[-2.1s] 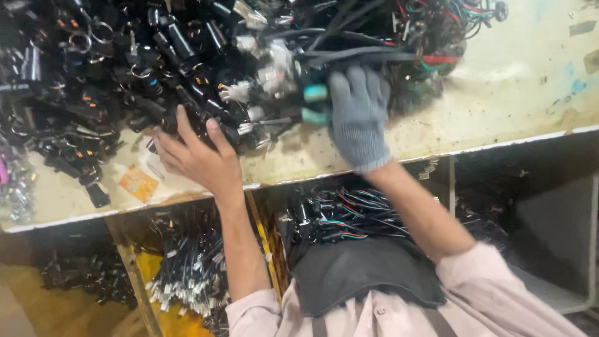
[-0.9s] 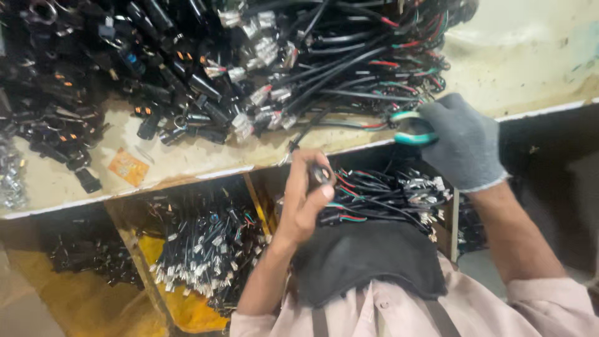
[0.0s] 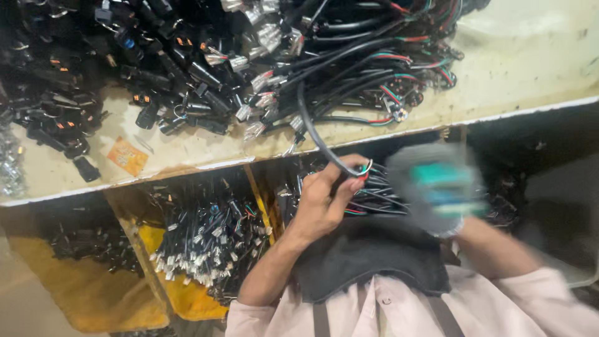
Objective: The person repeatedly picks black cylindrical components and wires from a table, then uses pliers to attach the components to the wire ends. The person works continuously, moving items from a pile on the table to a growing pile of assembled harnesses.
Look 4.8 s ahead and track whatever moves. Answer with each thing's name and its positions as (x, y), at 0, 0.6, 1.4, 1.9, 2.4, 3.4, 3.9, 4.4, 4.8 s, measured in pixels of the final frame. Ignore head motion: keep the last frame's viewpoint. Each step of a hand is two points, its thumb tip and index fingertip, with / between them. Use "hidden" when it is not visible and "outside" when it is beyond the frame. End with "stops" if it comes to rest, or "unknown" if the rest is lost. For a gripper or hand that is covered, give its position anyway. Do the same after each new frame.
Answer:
teal-handled pliers: (442, 187) (391, 30) (373, 148) (369, 210) (515, 181) (442, 211) (409, 168) (383, 135) (410, 192)
black cable with colored leads: (311, 131) (392, 188) hidden hidden hidden hidden hidden hidden hidden
black cylindrical switch: hidden hidden (258, 172) (331, 187) (338, 195) hidden hidden hidden hidden
black cable with colored leads: hidden (340, 119) (324, 124) (282, 171) (307, 171) (341, 115) hidden hidden hidden
black cylindrical switch: hidden hidden hidden hidden hidden hidden (188, 107) (234, 172) (341, 175)
black cable with colored leads: hidden hidden hidden hidden hidden hidden hidden (324, 120) (317, 135)
left hand: (358, 182)/(362, 165) (340, 205)/(360, 171) (249, 181)/(264, 145) (348, 187)/(356, 171) (356, 198)/(352, 180) (335, 112)/(341, 84) (201, 89)/(165, 73) (248, 174)/(241, 148) (350, 177)/(357, 162)
right hand: (392, 184)/(398, 173) (350, 49)/(342, 32) (393, 147)/(380, 126) (368, 194)/(357, 180) (377, 207)/(382, 192) (404, 161)/(418, 152) unknown

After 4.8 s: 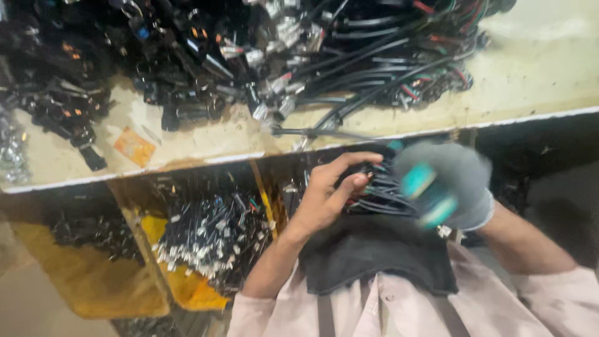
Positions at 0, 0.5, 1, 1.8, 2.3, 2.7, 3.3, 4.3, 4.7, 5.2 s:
teal-handled pliers: (426, 195) (512, 192) (591, 128) (455, 127) (402, 130) (408, 184) (375, 107) (419, 159) (492, 154) (533, 149)
black cylindrical switch: (356, 175) (360, 197) (385, 198) hidden hidden hidden hidden hidden hidden hidden
black cable with colored leads: (332, 134) (312, 164) (348, 157) hidden hidden hidden hidden hidden hidden hidden
black cylindrical switch: hidden hidden hidden (225, 95) (352, 168) (351, 184) (329, 180) hidden hidden hidden
black cable with colored leads: hidden hidden hidden (372, 100) (338, 125) (316, 148) (397, 194) hidden hidden hidden
black cylindrical switch: hidden hidden hidden hidden hidden hidden hidden (336, 180) (344, 181) (350, 181)
black cable with colored leads: hidden hidden hidden hidden hidden hidden (331, 109) (338, 123) stops
left hand: (365, 177)/(371, 163) (373, 201)/(373, 176) (388, 210)/(402, 171) (243, 108)/(228, 83) (348, 175)/(356, 164) (361, 184)/(361, 168) (349, 197)/(356, 160) (351, 190)/(352, 167) (363, 187)/(358, 161) (367, 187)/(362, 160)
right hand: (403, 171)/(399, 155) (439, 195)/(442, 176) (466, 164)/(477, 148) (454, 131)/(455, 99) (415, 136)/(411, 116) (377, 193)/(374, 183) (383, 112)/(388, 93) (373, 148)/(381, 140) (392, 161)/(389, 153) (407, 162)/(411, 152)

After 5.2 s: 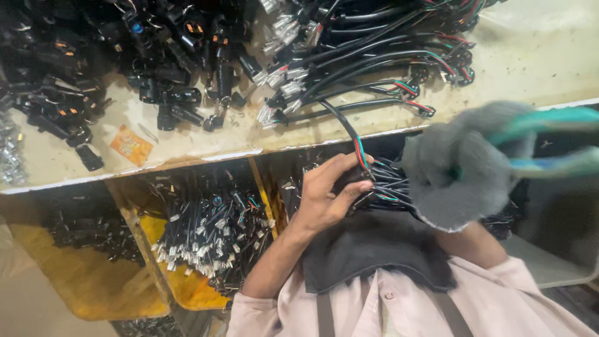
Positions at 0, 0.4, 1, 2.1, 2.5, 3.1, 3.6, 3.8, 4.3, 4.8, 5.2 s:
teal-handled pliers: (538, 145) (506, 116) (342, 48) (437, 150) (403, 171) (442, 108) (347, 76) (371, 121) (401, 107) (407, 144) (519, 125)
black cylindrical switch: hidden hidden hidden (334, 165) (356, 174) (353, 194) (319, 178) hidden hidden hidden hidden
black cable with colored leads: hidden hidden hidden (335, 118) (318, 115) (316, 125) (393, 190) hidden hidden hidden hidden
black cylindrical switch: hidden hidden hidden hidden hidden hidden hidden hidden (229, 110) (358, 169) (366, 193)
black cable with colored leads: hidden hidden hidden hidden hidden hidden (287, 85) (313, 97) (326, 90) (307, 118) (323, 145)
left hand: (370, 185)/(364, 157) (367, 189)/(364, 161) (398, 235)/(416, 195) (345, 180)/(346, 153) (368, 184)/(362, 158) (358, 202)/(352, 171) (326, 189)/(325, 169) (236, 64)/(213, 40) (233, 122)/(237, 98) (363, 172)/(364, 156) (381, 195)/(383, 164)
right hand: (409, 159)/(414, 148) (438, 126)/(429, 146) (337, 62)/(341, 37) (390, 152)/(392, 137) (378, 165)/(379, 159) (405, 146)/(394, 124) (359, 84)/(367, 68) (379, 104)/(379, 95) (388, 117)/(387, 98) (378, 167)/(378, 157) (459, 147)/(457, 142)

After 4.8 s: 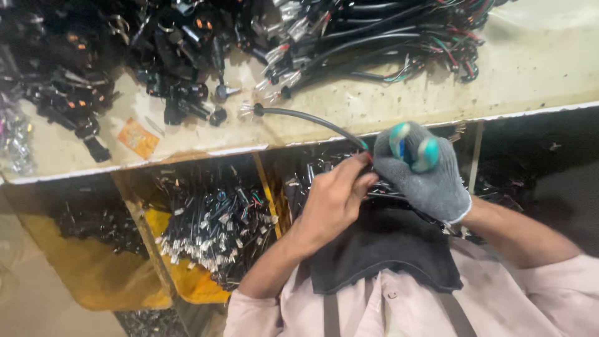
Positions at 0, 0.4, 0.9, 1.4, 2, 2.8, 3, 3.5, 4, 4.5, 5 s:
teal-handled pliers: (413, 147) (528, 130) (389, 142) (456, 112) (527, 173) (400, 95) (394, 120) (399, 123) (416, 156) (483, 139) (396, 78)
black cylindrical switch: (363, 170) (370, 195) hidden hidden hidden hidden hidden hidden hidden hidden hidden
black cable with colored leads: (314, 119) (328, 146) hidden hidden hidden hidden hidden hidden hidden hidden hidden
black cylindrical switch: hidden hidden hidden (332, 156) (363, 190) hidden hidden hidden hidden hidden hidden
black cable with colored leads: hidden hidden (327, 105) (323, 109) (316, 147) hidden hidden hidden hidden hidden hidden
black cylindrical switch: hidden hidden hidden hidden hidden hidden (228, 50) (354, 163) (359, 171) (354, 180) (331, 186)
black cable with colored leads: hidden hidden hidden hidden hidden hidden (356, 86) (366, 89) (347, 106) (346, 112) (410, 215)
left hand: (367, 174)/(369, 158) (385, 198)/(389, 167) (234, 69)/(207, 55) (333, 161)/(325, 132) (371, 197)/(371, 169) (253, 39)/(226, 17) (241, 34)/(218, 21) (360, 176)/(365, 154) (372, 175)/(372, 151) (363, 187)/(361, 165) (352, 213)/(363, 180)
right hand: (383, 169)/(383, 159) (466, 151)/(464, 146) (402, 130)/(399, 113) (409, 128)/(413, 122) (464, 164)/(460, 174) (408, 106)/(403, 78) (410, 115)/(401, 94) (404, 120)/(409, 102) (386, 170)/(386, 156) (419, 143)/(412, 122) (374, 82)/(385, 56)

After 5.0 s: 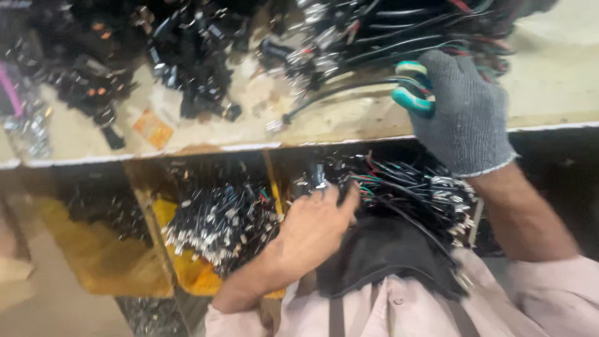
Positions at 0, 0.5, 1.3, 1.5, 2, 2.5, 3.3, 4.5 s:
teal-handled pliers: (413, 87) (413, 127) (427, 169) (564, 184) (441, 57) (424, 118) (580, 197) (409, 120)
black cylindrical switch: hidden (254, 50) (369, 172) (370, 191) (343, 198) hidden hidden hidden
black cable with colored leads: (342, 89) (346, 105) (326, 138) (330, 158) (410, 217) hidden hidden hidden
black cylindrical switch: hidden hidden hidden hidden hidden (245, 54) (383, 186) hidden
black cable with colored leads: hidden hidden hidden hidden hidden (362, 95) (343, 133) hidden
left hand: (358, 219)/(371, 187) (256, 70)/(244, 49) (382, 174)/(379, 156) (380, 188)/(382, 174) (348, 212)/(344, 190) (259, 59)/(236, 54) (394, 193)/(396, 166) (259, 52)/(247, 34)
right hand: (390, 90)/(404, 65) (425, 131)/(431, 121) (402, 172)/(405, 160) (465, 180)/(465, 173) (449, 74)/(463, 51) (434, 118)/(441, 95) (459, 178)/(461, 193) (423, 126)/(423, 104)

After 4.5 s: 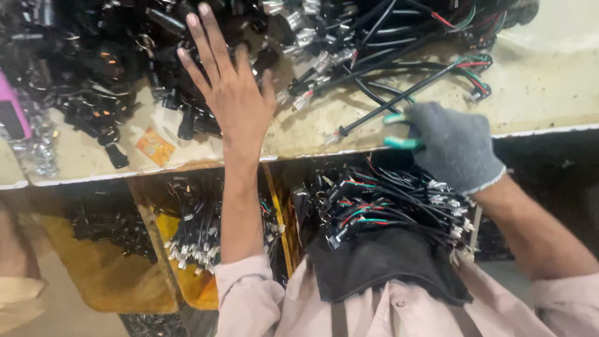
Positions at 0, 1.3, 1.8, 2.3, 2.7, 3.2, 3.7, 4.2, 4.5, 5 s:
teal-handled pliers: (403, 131) (451, 205) (533, 172) (359, 123) (513, 130) (479, 101) (580, 196) (364, 73) (457, 77) (450, 107)
black cylindrical switch: hidden (358, 185) (351, 200) (347, 203) hidden hidden hidden hidden hidden hidden
black cable with colored leads: (374, 95) (366, 123) (360, 128) (418, 222) hidden hidden hidden hidden hidden hidden
black cylindrical switch: hidden hidden hidden hidden (227, 54) (368, 183) (369, 192) (352, 214) (343, 225) hidden
black cable with colored leads: hidden hidden hidden hidden (387, 91) (386, 92) (337, 131) (414, 192) (416, 226) hidden
left hand: (255, 70)/(243, 55) (370, 191)/(373, 171) (367, 208)/(372, 171) (368, 236)/(373, 208) (233, 82)/(230, 60) (377, 197)/(383, 172) (386, 202)/(386, 177) (402, 250)/(427, 200) (343, 241)/(352, 219) (263, 105)/(246, 80)
right hand: (418, 136)/(416, 115) (413, 193)/(414, 173) (441, 162)/(444, 137) (376, 110)/(353, 95) (474, 120)/(477, 106) (435, 127)/(443, 116) (435, 187)/(438, 170) (361, 73)/(368, 52) (456, 80)/(474, 62) (433, 97)/(451, 86)

